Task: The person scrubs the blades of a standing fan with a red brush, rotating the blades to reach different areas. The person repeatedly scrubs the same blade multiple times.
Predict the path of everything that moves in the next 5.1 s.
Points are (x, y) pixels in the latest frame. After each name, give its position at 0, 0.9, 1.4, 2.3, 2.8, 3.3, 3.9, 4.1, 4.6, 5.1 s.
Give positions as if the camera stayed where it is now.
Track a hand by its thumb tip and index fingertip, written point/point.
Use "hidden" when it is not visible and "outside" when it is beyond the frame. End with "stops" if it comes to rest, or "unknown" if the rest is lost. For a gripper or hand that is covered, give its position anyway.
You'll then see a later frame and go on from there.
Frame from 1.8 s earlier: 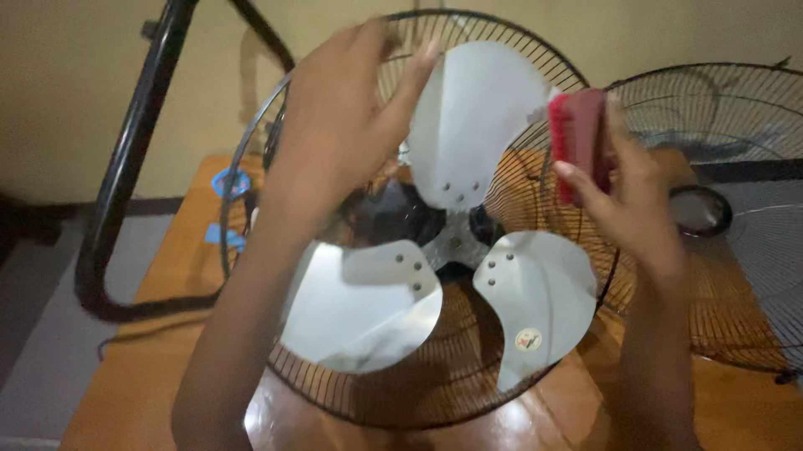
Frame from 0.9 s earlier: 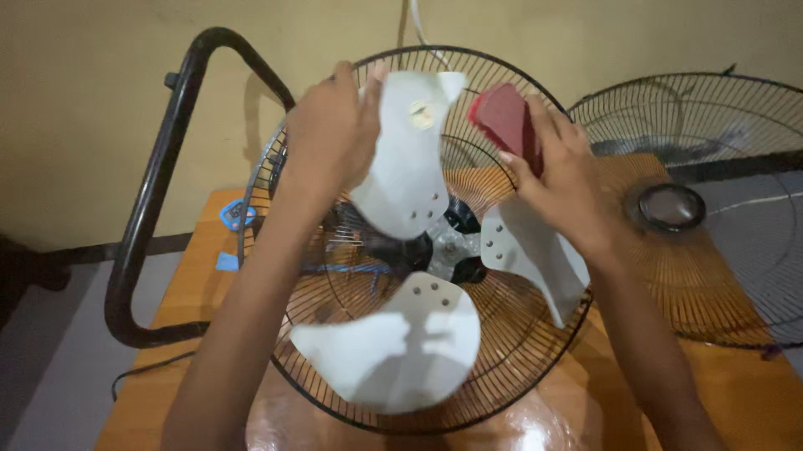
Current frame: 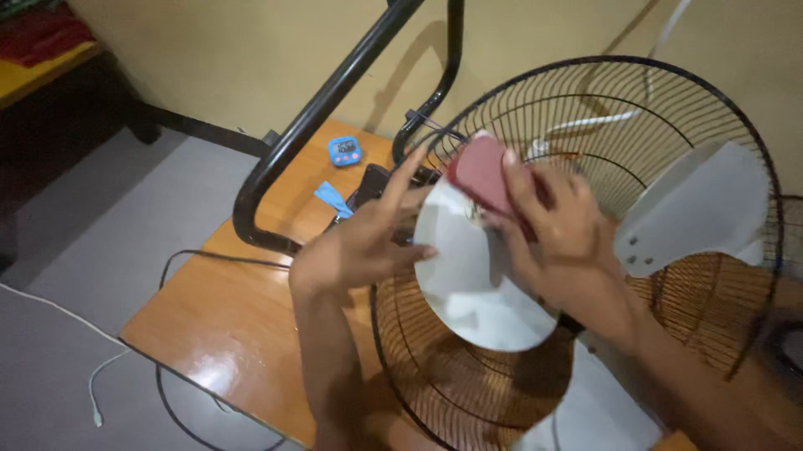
red scrub brush: (492, 182) (512, 155) (535, 144) (754, 227) (735, 216) (728, 209) (743, 208) (742, 202) (747, 204) (729, 193)
white three-blade fan rotor: (592, 296) (584, 313) (583, 300) (595, 303) (585, 299) (574, 299) (579, 301) stops
left hand: (434, 258)/(422, 147) (498, 282)/(433, 159) (487, 290)/(413, 155) (466, 297)/(426, 193) (761, 113)/(679, 120) (708, 95)/(642, 148) (713, 100)/(638, 154) (713, 102)/(633, 153) (716, 103)/(645, 154) (720, 101)/(646, 155)
right hand: (501, 222)/(512, 157) (500, 194)/(514, 134) (529, 188)/(549, 126) (733, 238)/outside (711, 244)/(782, 188) (699, 241)/(768, 189) (711, 232)/(792, 178) (707, 230)/(800, 181) (709, 232)/(792, 181) (694, 221)/(779, 167)

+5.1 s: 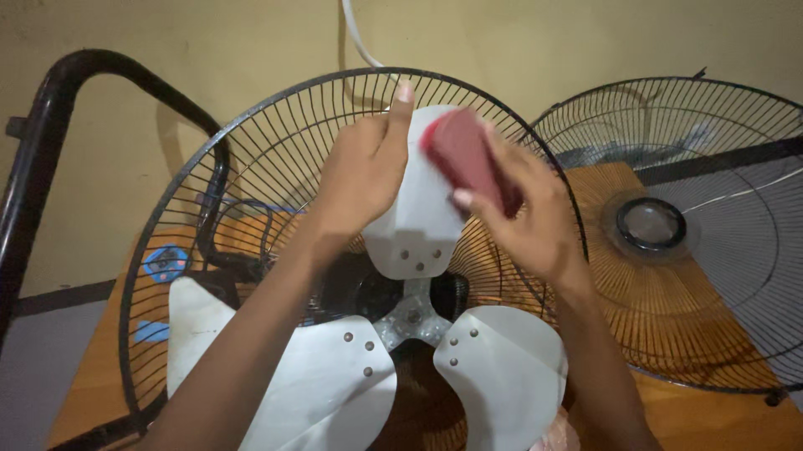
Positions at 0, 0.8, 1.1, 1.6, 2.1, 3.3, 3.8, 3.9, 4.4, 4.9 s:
red scrub brush: (470, 160) (482, 154) (446, 194) (466, 174) (516, 152) (506, 133) (490, 131) (477, 121) (513, 139) (497, 125)
left hand: (404, 92)/(398, 155) (402, 95)/(391, 154) (402, 99)/(394, 155) (402, 99)/(388, 159) (407, 104)/(393, 169) (447, 152)/(391, 159) (463, 189)/(392, 166) (464, 190)/(394, 166) (466, 191)/(388, 171) (470, 193)/(404, 150)
right hand: (462, 196)/(489, 123) (473, 187)/(498, 124) (454, 240)/(460, 166) (465, 217)/(480, 147) (504, 181)/(536, 119) (497, 161)/(521, 102) (484, 160)/(499, 93) (478, 154)/(495, 89) (512, 168)/(530, 111) (496, 159)/(512, 104)

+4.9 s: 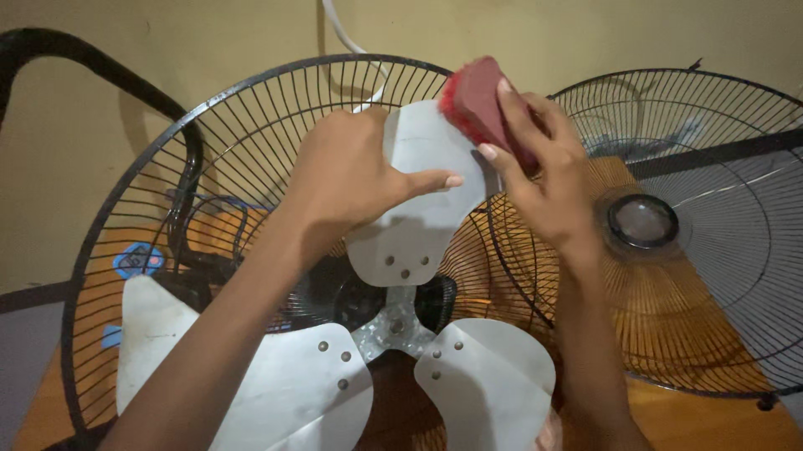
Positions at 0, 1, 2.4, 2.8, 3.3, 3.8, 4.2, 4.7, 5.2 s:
red scrub brush: (487, 113) (480, 90) (487, 109) (449, 99) (522, 137) (426, 115) (400, 127) (414, 114) (409, 160)
white three-blade fan rotor: (397, 326) (391, 326) (402, 331) (398, 330) (398, 329) (393, 329) (391, 327) (397, 332) (369, 328)
left hand: (456, 188)/(386, 140) (467, 147)/(380, 179) (456, 112)/(383, 173) (452, 115)/(382, 172) (437, 98)/(389, 169) (341, 52)/(381, 148) (324, 63)/(376, 144) (312, 70)/(376, 130) (354, 122)/(329, 165)
right hand: (486, 150)/(503, 90) (481, 119)/(490, 66) (479, 145)/(486, 77) (448, 145)/(451, 79) (512, 160)/(534, 104) (414, 158)/(426, 84) (392, 161)/(402, 86) (398, 141)/(425, 72) (409, 170)/(425, 109)

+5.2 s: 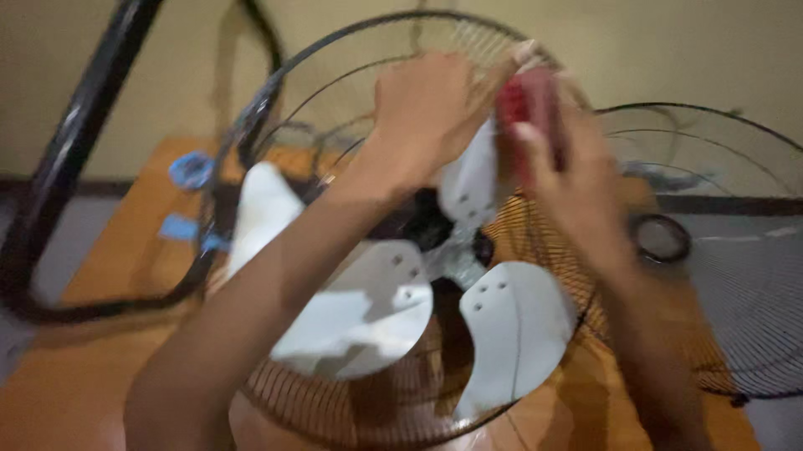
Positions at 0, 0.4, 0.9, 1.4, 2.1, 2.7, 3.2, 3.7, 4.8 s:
red scrub brush: (532, 123) (443, 165) (381, 213) (349, 174) (331, 174) (594, 106) (601, 153) (628, 157) (660, 163)
left hand: (518, 70)/(459, 108) (303, 230)/(270, 211) (320, 266)/(268, 203) (346, 248)/(266, 183) (359, 249)/(262, 177) (348, 166)/(238, 99) (605, 52)/(542, 52) (638, 63)/(555, 120) (633, 111)/(579, 116)
right hand: (529, 132)/(566, 79) (447, 201)/(460, 125) (405, 260)/(384, 183) (357, 190)/(348, 115) (350, 201)/(332, 131) (586, 148)/(625, 68) (586, 174)/(630, 119) (601, 182)/(645, 132) (628, 190)/(692, 125)

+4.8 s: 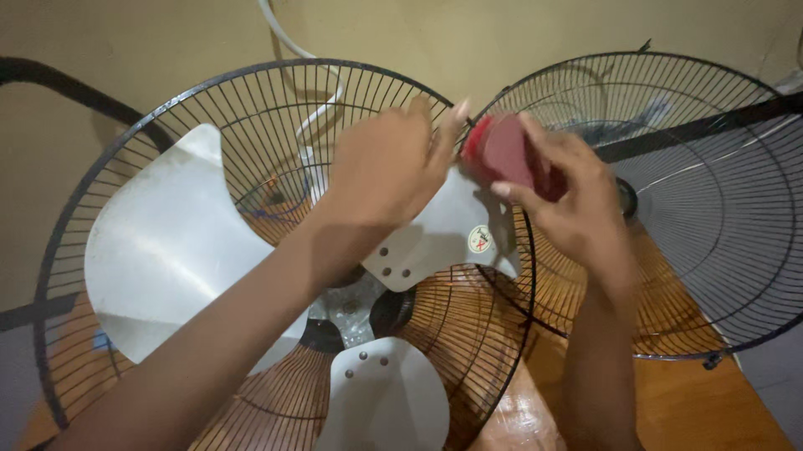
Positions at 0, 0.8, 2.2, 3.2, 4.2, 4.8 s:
red scrub brush: (508, 157) (512, 139) (445, 149) (433, 155) (486, 166) (426, 213)
left hand: (451, 123)/(418, 137) (455, 251)/(411, 204) (398, 133)/(386, 149) (400, 133)/(379, 132) (289, 276)/(187, 218) (268, 179)/(199, 146)
right hand: (493, 191)/(519, 112) (493, 171)/(522, 96) (441, 181)/(460, 105) (432, 187)/(448, 116) (479, 195)/(499, 125) (425, 241)/(427, 167)

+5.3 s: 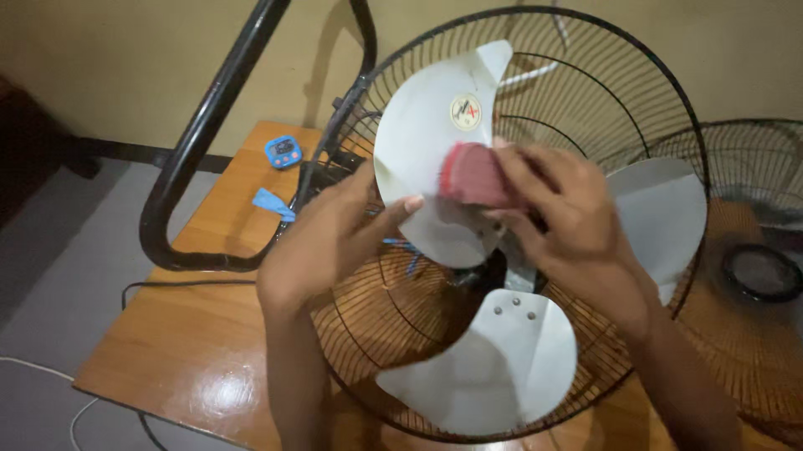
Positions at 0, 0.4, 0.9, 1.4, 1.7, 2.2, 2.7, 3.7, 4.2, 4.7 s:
red scrub brush: (483, 178) (404, 94) (379, 152) (388, 176) (401, 162) (415, 175) (708, 179) (672, 137) (673, 132) (660, 142)
white three-blade fan rotor: (518, 257) (514, 258) (509, 263) (514, 269) (508, 263) (517, 272) (524, 253) (506, 272) (516, 265) (512, 267)
left hand: (412, 205)/(395, 175) (407, 232)/(413, 214) (404, 261)/(409, 240) (402, 270)/(403, 253) (399, 266)/(406, 243) (390, 266)/(393, 247) (428, 238)/(401, 243) (626, 87)/(592, 133) (616, 66)/(566, 131) (621, 68)/(567, 132)
right hand: (493, 217)/(495, 147) (397, 147)/(400, 70) (390, 191)/(391, 123) (391, 194)/(392, 129) (392, 200)/(401, 142) (408, 203)/(423, 142) (681, 187)/(742, 135) (642, 166)/(701, 104) (637, 162)/(697, 101) (629, 165)/(695, 107)

